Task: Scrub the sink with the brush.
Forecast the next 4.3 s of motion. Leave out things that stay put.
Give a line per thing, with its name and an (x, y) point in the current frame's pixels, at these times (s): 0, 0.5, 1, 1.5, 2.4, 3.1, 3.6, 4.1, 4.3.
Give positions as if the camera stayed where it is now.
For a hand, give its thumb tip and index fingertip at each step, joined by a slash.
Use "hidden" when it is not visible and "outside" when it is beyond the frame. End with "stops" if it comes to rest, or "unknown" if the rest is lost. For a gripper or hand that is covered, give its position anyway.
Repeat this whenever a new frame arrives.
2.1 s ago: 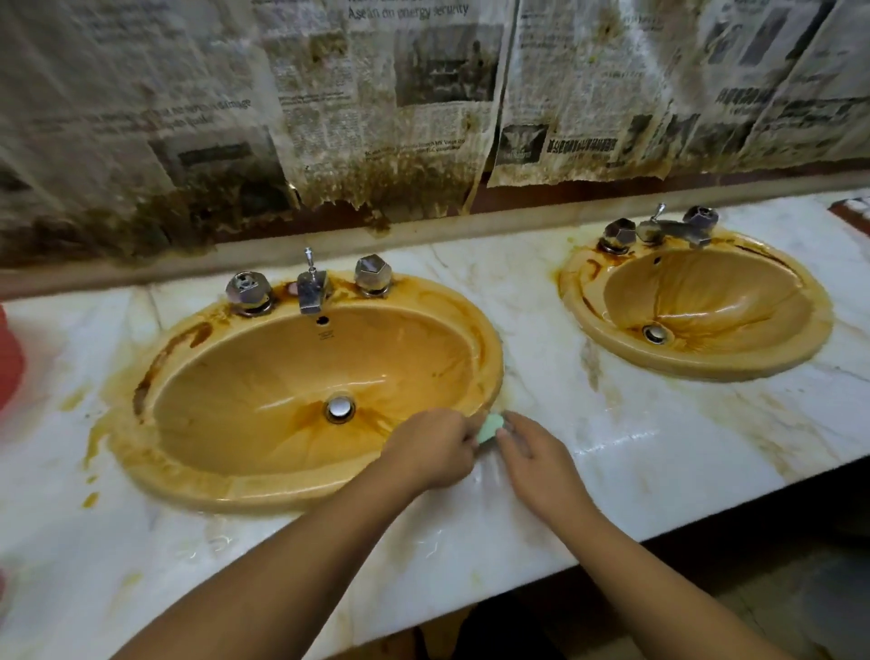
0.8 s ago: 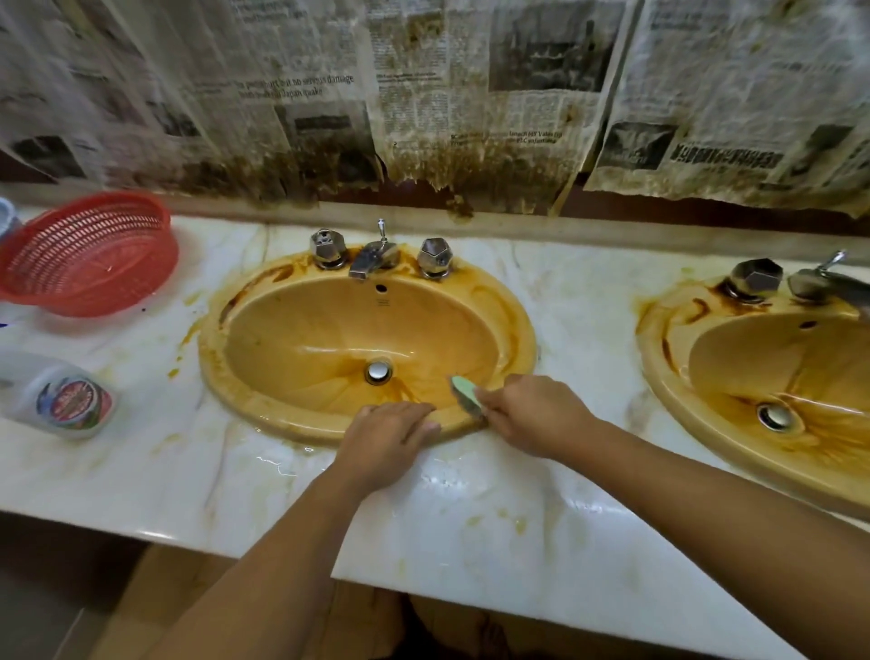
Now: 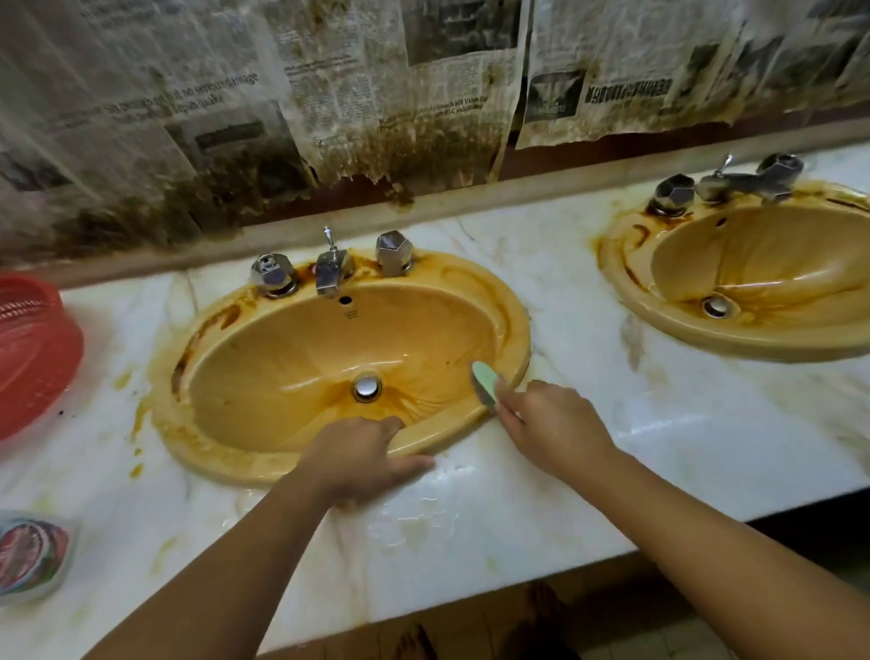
small light green scrub brush: (487, 382) (457, 407) (430, 421) (449, 405) (343, 459) (352, 435) (274, 455) (288, 492) (277, 466)
left hand: (431, 459)/(397, 444) (409, 467)/(368, 451) (402, 472)/(365, 452) (360, 490)/(329, 462) (334, 484)/(318, 446) (297, 488)/(259, 436) (270, 497)/(227, 443) (252, 527)/(210, 485) (260, 521)/(209, 484)
right hand: (497, 399)/(489, 376) (467, 430)/(465, 399) (434, 446)/(436, 416) (455, 417)/(461, 401) (356, 483)/(345, 437) (354, 459)/(359, 429) (285, 474)/(281, 449) (314, 505)/(286, 479) (298, 480)/(278, 452)

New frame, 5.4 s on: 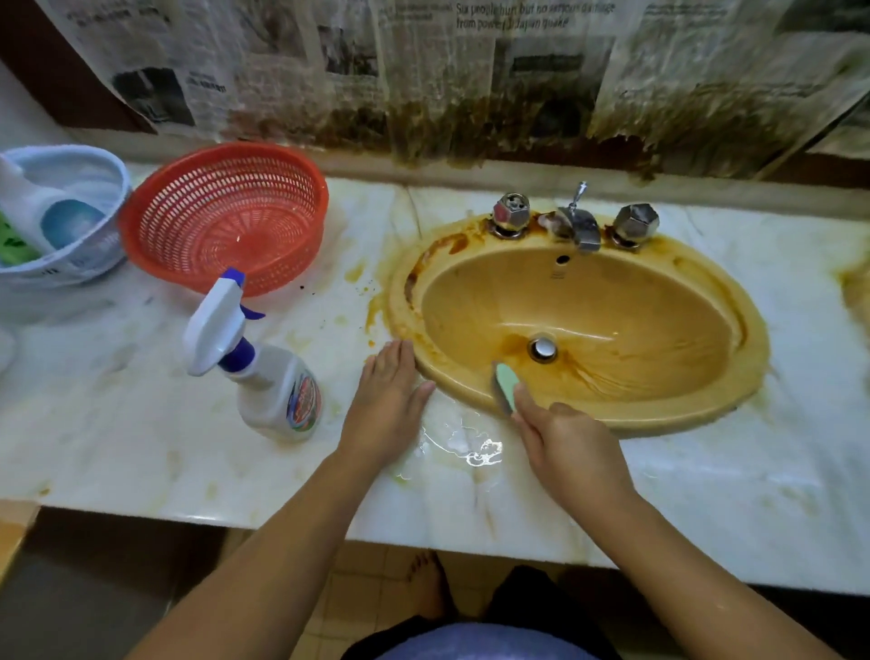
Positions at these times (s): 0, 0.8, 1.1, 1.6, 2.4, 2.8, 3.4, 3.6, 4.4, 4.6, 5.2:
small light green scrub brush: (507, 386) (438, 369) (420, 377) (395, 355) (412, 346) (418, 275) (420, 246) (437, 229) (413, 272) (403, 297) (408, 292)
left hand: (429, 377)/(404, 337) (395, 374)/(397, 333) (369, 383)/(378, 326) (361, 378)/(367, 322) (375, 359)/(365, 322) (377, 350)/(365, 319) (387, 341)/(367, 309) (387, 333)/(369, 304) (369, 297)/(368, 279) (370, 294)/(369, 278) (373, 288)/(370, 273)
right hand: (513, 421)/(511, 389) (451, 389)/(442, 361) (435, 391)/(423, 374) (413, 366)/(405, 351) (440, 347)/(419, 343) (434, 283)/(422, 276) (437, 250)/(437, 249) (449, 238)/(451, 236) (426, 278)/(421, 264) (418, 312)/(406, 294) (421, 308)/(412, 289)

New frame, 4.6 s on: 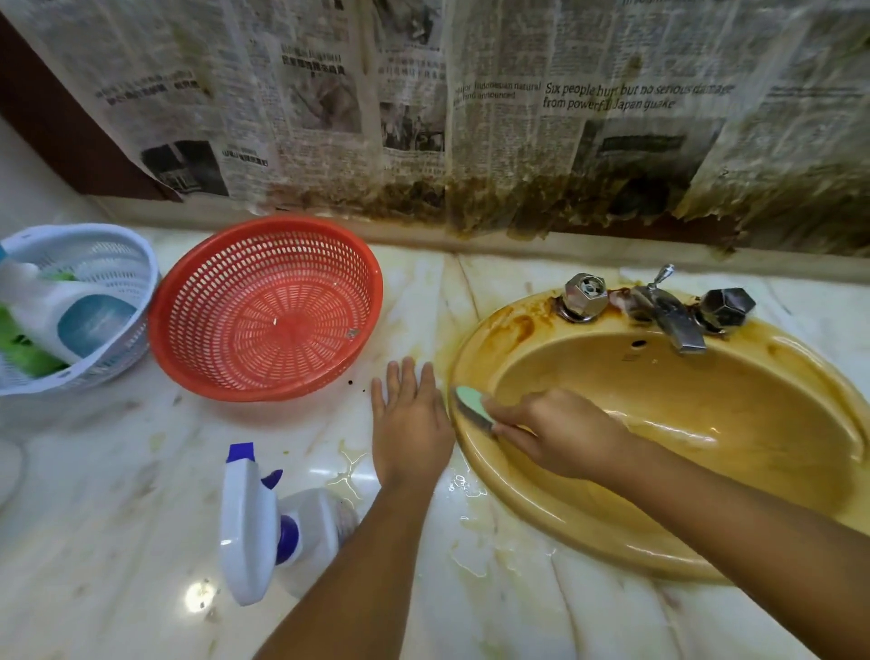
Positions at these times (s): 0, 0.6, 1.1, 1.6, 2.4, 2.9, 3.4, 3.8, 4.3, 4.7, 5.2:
small light green scrub brush: (474, 406) (479, 399) (492, 356) (542, 318) (538, 305) (545, 314) (524, 302) (500, 327) (511, 319) (532, 325) (595, 280)
left hand: (431, 395)/(424, 369) (433, 387)/(426, 364) (447, 373)/(448, 351) (466, 326)/(464, 309) (468, 325)/(466, 312) (466, 324)/(466, 311) (460, 328)/(463, 312) (449, 335)/(455, 310) (459, 329)/(457, 312) (468, 324)/(459, 308) (517, 300)/(513, 287)
right hand: (495, 427)/(476, 399) (497, 420)/(481, 392) (506, 371)/(497, 351) (551, 332)/(548, 321) (573, 326)/(558, 308) (574, 335)/(556, 310) (529, 318)/(531, 307) (516, 337)/(506, 317) (532, 335)/(526, 316) (545, 334)/(541, 318) (606, 303)/(601, 277)

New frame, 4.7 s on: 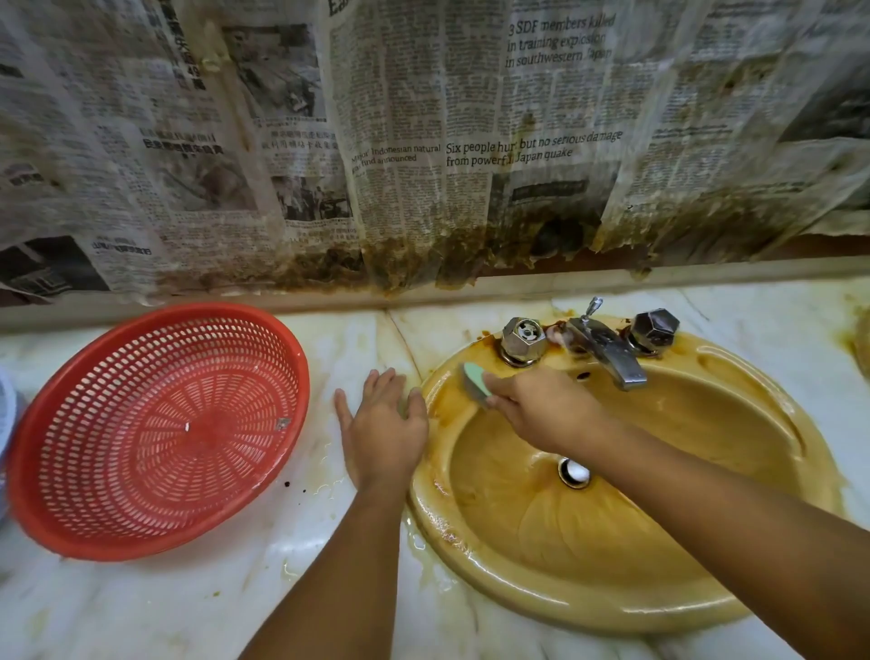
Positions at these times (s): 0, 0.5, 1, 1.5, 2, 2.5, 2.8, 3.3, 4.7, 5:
small light green scrub brush: (476, 381) (530, 327) (530, 322) (560, 332) (555, 339) (536, 309) (538, 312) (538, 319) (492, 351) (490, 348)
left hand: (410, 390)/(398, 372) (456, 354)/(451, 338) (459, 348)/(453, 331) (469, 345)/(470, 328) (471, 345)/(472, 328) (470, 346)/(473, 329) (470, 344)/(473, 327) (470, 343)/(473, 326) (467, 341)/(471, 328) (459, 338)/(469, 328)
right hand: (491, 391)/(484, 372) (545, 350)/(535, 322) (549, 339)/(541, 315) (561, 350)/(565, 333) (555, 354)/(557, 345) (539, 329)/(542, 311) (552, 320)/(547, 313) (560, 324)/(551, 333) (518, 372)/(504, 341) (518, 376)/(504, 357)

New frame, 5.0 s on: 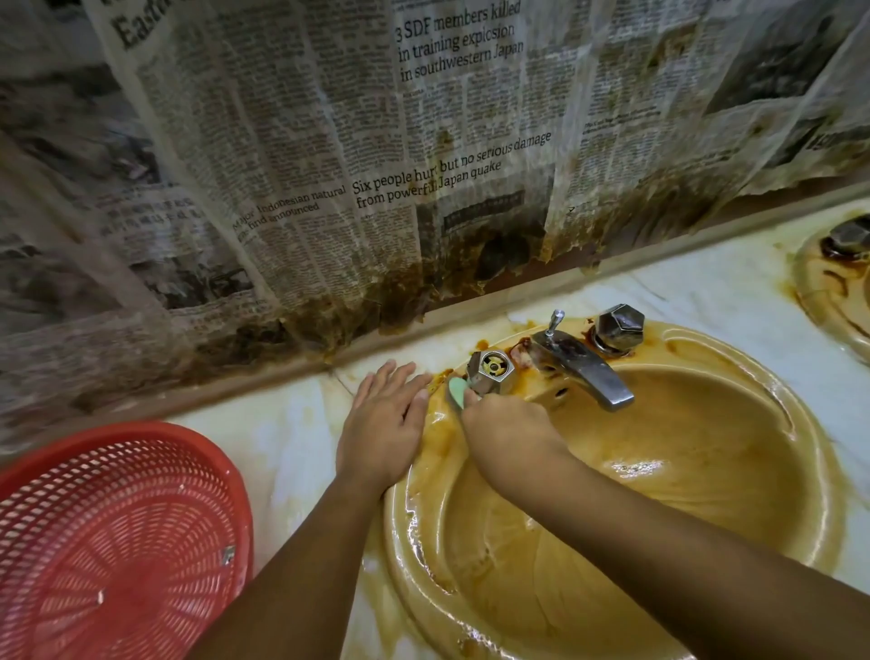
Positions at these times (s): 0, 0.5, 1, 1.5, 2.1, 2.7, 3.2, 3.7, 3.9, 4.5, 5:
small light green scrub brush: (457, 395) (462, 364) (472, 400) (497, 379) (540, 369) (491, 355) (475, 369) (471, 378) (477, 364) (545, 421) (574, 433)
left hand: (420, 388)/(428, 370) (421, 388)/(426, 369) (424, 390)/(428, 372) (504, 384)/(492, 427) (541, 370)/(550, 381) (496, 359)/(466, 350) (470, 380)/(457, 367) (467, 379)/(476, 402) (471, 368)/(486, 404) (543, 435)/(527, 400) (582, 455)/(553, 409)
right hand: (496, 422)/(474, 399) (511, 375)/(476, 348) (489, 413)/(487, 397) (507, 402)/(511, 398) (622, 388)/(605, 366) (661, 344)/(652, 318) (647, 343)/(627, 310) (646, 345)/(626, 310) (645, 347)/(628, 312) (667, 384)/(645, 343) (723, 425)/(706, 372)

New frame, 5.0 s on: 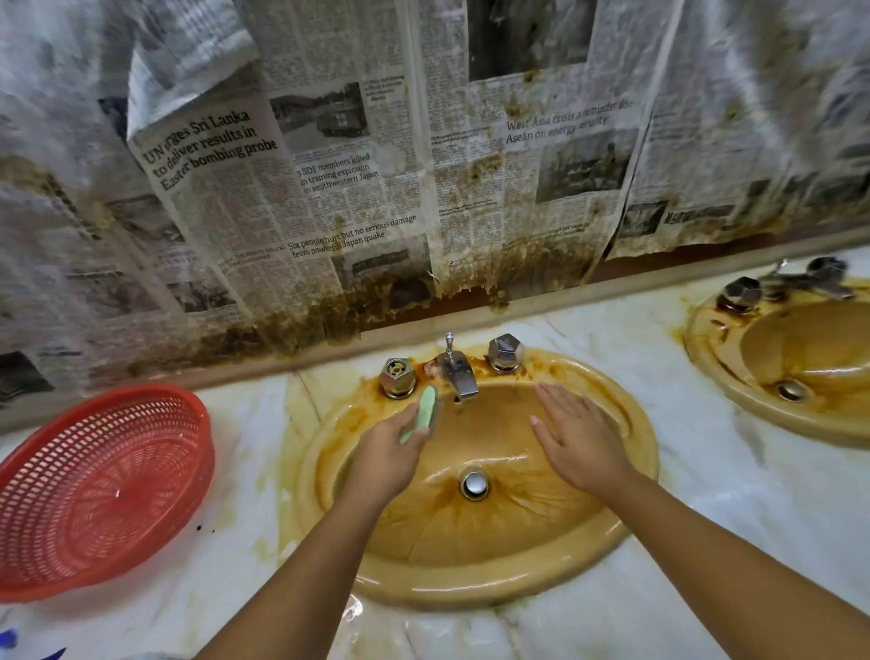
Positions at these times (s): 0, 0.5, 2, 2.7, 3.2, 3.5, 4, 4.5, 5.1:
small light green scrub brush: (424, 411) (439, 396) (434, 366) (447, 370) (467, 366) (469, 369) (436, 346) (438, 371) (439, 361)
left hand: (424, 424)/(416, 395) (432, 404)/(431, 378) (434, 376)/(427, 393) (439, 375)/(442, 382) (456, 364)/(456, 375) (457, 365)/(450, 376) (423, 356)/(423, 364) (431, 373)/(420, 373) (433, 364)/(439, 379)
right hand: (535, 415)/(538, 380) (542, 409)/(547, 373) (517, 366)/(510, 342) stops

